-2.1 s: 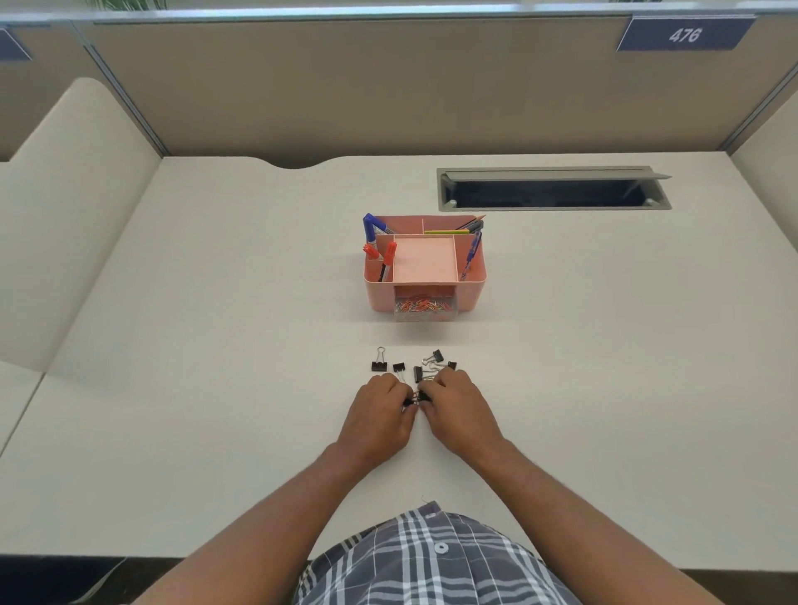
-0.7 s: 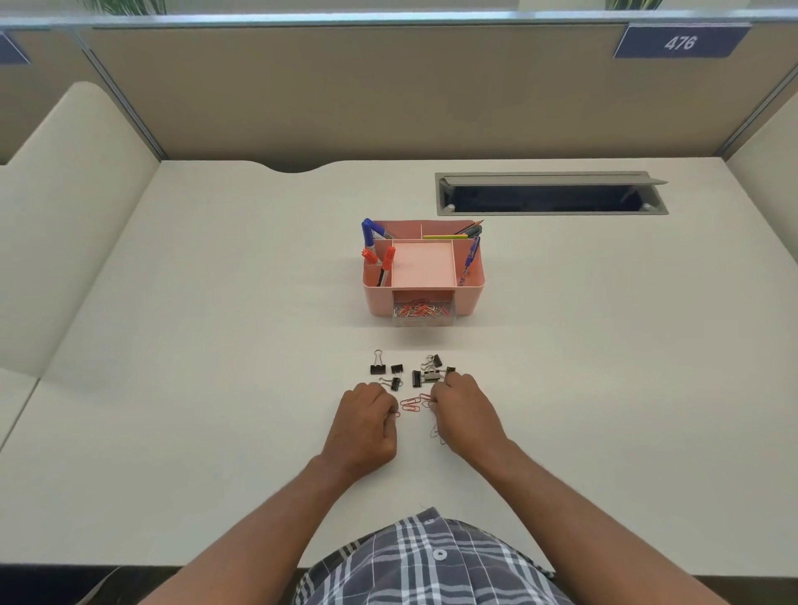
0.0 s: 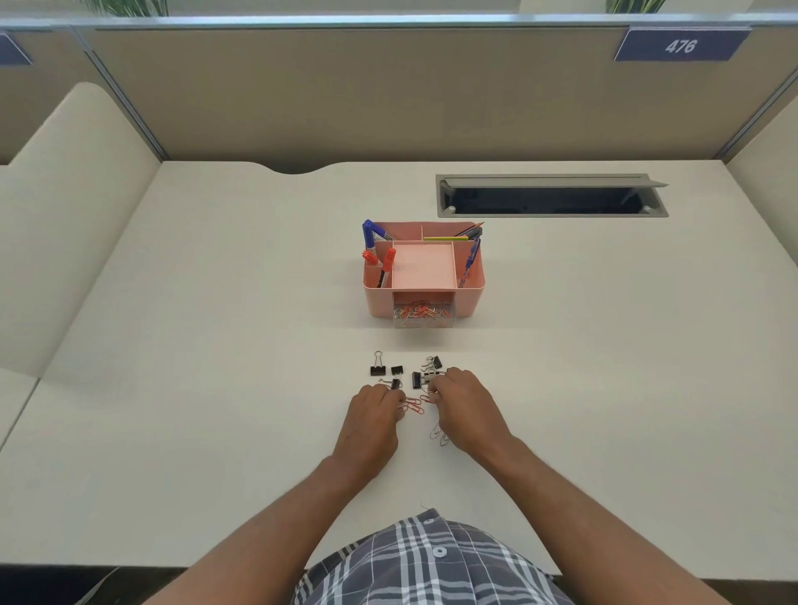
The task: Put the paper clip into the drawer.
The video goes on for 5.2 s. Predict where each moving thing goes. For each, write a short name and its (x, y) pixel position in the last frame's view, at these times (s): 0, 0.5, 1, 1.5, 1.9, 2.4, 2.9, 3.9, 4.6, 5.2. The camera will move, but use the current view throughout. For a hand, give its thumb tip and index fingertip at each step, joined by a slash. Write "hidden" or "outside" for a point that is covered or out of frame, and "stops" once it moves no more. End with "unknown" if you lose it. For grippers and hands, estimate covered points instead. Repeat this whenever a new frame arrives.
red paper clip: (415, 408) (415, 408) (415, 408) (415, 408) (415, 408) (415, 408) (415, 408) (420, 411) (413, 392) (416, 405)
silver paper clip: (435, 432) (435, 432) (435, 432) (435, 432) (435, 432) (430, 422) (432, 418) hidden (425, 416) (433, 399)
left hand: (393, 414)/(399, 406) (398, 411)/(395, 415) (392, 377)/(394, 384) (403, 307)/(419, 301) (406, 399)/(409, 392) (407, 405)/(407, 408) (393, 353)/(404, 353) (413, 413)/(412, 411) (405, 409)/(403, 398) (405, 407)/(398, 413)
right hand: (436, 389)/(433, 391) (437, 389)/(434, 393) (440, 360)/(438, 367) (441, 299)/(424, 294) (447, 406)/(434, 399) (440, 417)/(438, 417) (450, 352)/(442, 355) (433, 408)/(431, 401) (439, 412)/(434, 412) (441, 396)/(437, 404)

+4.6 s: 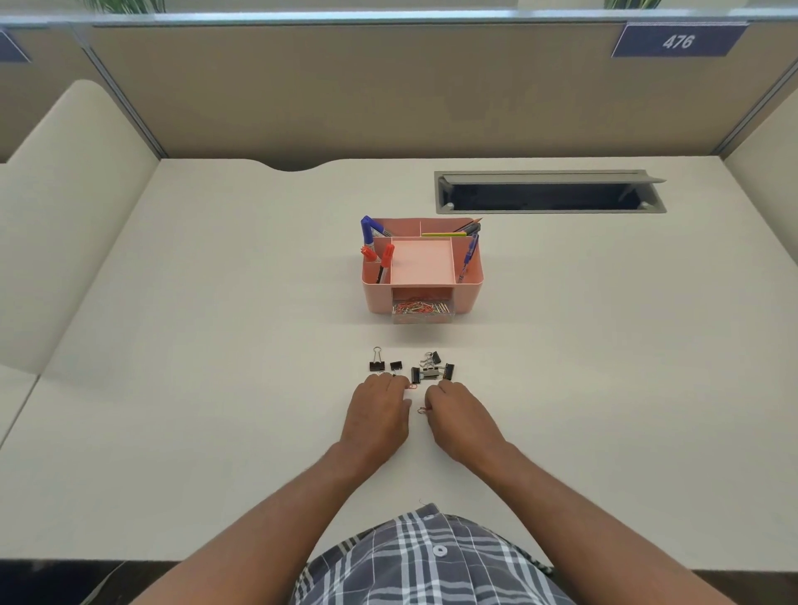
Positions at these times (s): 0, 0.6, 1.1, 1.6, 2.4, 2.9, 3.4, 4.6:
large black binder clip: (416, 375) (416, 375) (416, 375) (416, 375) (418, 393) (410, 380) (409, 400) (403, 404)
large black binder clip: (448, 372) (448, 372) (448, 372) (448, 372) (463, 378) (465, 377) hidden (460, 387)
silver paper clip: (424, 410) (432, 393) (447, 323) hidden hidden hidden hidden hidden
left hand: (404, 404)/(402, 393) (404, 402)/(397, 408) (395, 378)/(394, 383) (404, 298)/(414, 300) (391, 406)/(400, 402) (402, 395)/(399, 374) (405, 393)/(404, 378) (406, 318)/(367, 275)
right hand: (438, 407)/(433, 407) (440, 391)/(436, 399) (449, 328)/(445, 330) (438, 292)/(430, 296) (460, 385)/(459, 372) (473, 373)/(466, 373) (462, 370)/(451, 363) (447, 318)/(473, 284)

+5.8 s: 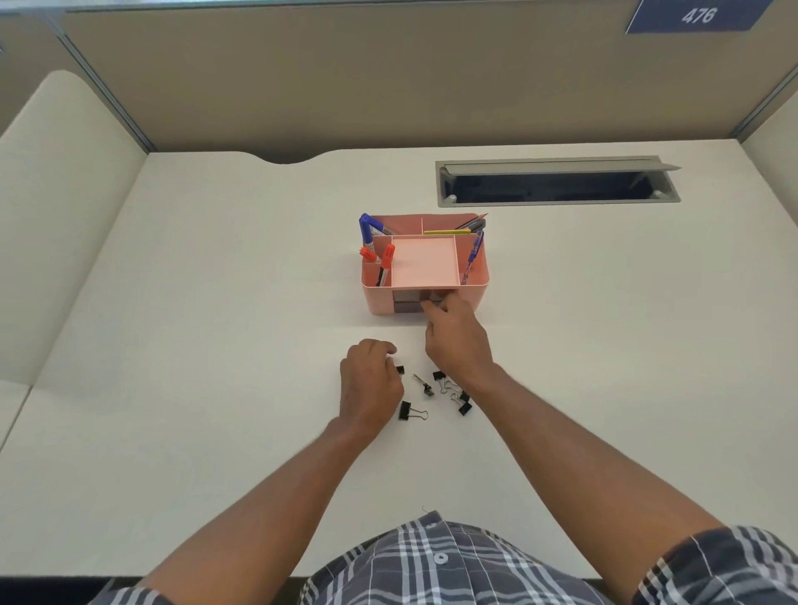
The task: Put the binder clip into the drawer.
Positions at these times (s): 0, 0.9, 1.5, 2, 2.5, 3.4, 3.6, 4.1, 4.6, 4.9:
large black binder clip: (379, 370) (379, 370) (375, 364) (415, 321) (412, 332) hidden hidden hidden hidden hidden
small black binder clip: (400, 371) (400, 371) (400, 371) (399, 371) (398, 371) (421, 320) hidden hidden hidden hidden
small black binder clip: (393, 400) (393, 400) (393, 400) (393, 400) (393, 400) (393, 400) (393, 400) (386, 404) (397, 377) (421, 322)
small black binder clip: (439, 375) (439, 375) (439, 375) (439, 375) (439, 375) (436, 318) hidden hidden hidden hidden
large black binder clip: (464, 395) (464, 395) (464, 395) (464, 395) (464, 395) (464, 395) (464, 395) (466, 386) (461, 366) (440, 315)
black binder clip: (426, 389) (426, 389) (448, 340) (435, 328) (434, 329) (434, 329) (434, 329) hidden hidden hidden
left hand: (384, 362)/(392, 351) (376, 375)/(378, 352) (373, 370)/(377, 351) (408, 327)/(420, 305) (407, 370)/(393, 358) (422, 326)/(431, 311) (402, 336)/(420, 320) (367, 408)/(389, 393) (389, 380)/(392, 371) (410, 322)/(412, 323)
right hand: (437, 326)/(426, 303) (431, 370)/(433, 372) (448, 343)/(442, 340) (450, 319)/(442, 324) (436, 375)/(443, 371) (441, 319)/(434, 316) (447, 323)/(441, 321) (468, 389)/(470, 391) (470, 364)/(458, 364) (455, 316)/(440, 318)

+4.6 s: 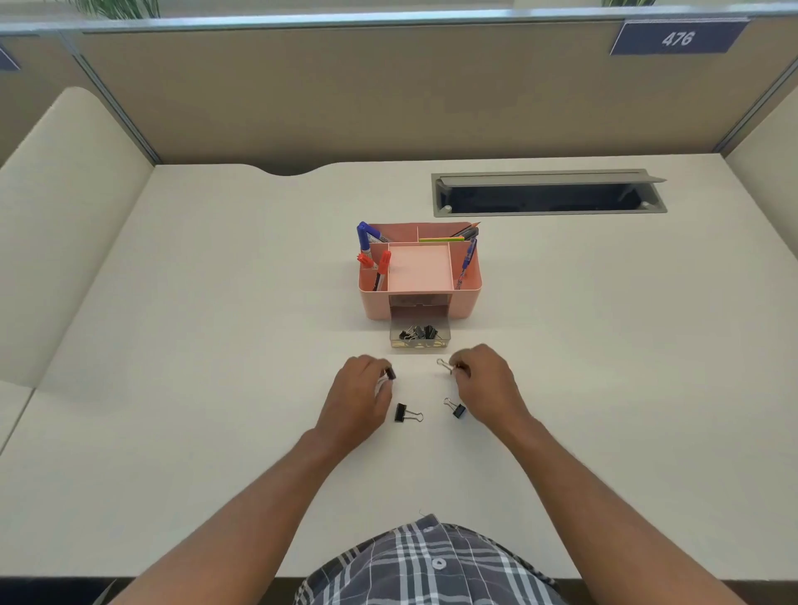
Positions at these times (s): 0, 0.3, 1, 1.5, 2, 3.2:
clear drawer for binder clips: (420, 333) (420, 333) (420, 333) (420, 333) (420, 333) (420, 305)
small black binder clip: (390, 373) (413, 320) hidden hidden hidden hidden
large black binder clip: (401, 413) (401, 413) (401, 413) (405, 368) (410, 327) hidden
large black binder clip: (455, 368) (434, 319) (422, 320) (422, 320) hidden hidden
small black binder clip: (458, 410) (458, 410) (456, 406) (452, 371) (425, 325) hidden
left hand: (385, 382)/(388, 373) (405, 325)/(407, 326) (392, 424)/(403, 391) (401, 381)/(400, 364) (406, 327)/(400, 319) (396, 308)/(371, 290)
right hand: (464, 367)/(452, 367) (448, 320)/(434, 322) (454, 407)/(462, 396) (451, 374)/(455, 373) (430, 321)/(433, 324) (447, 310)/(469, 302)

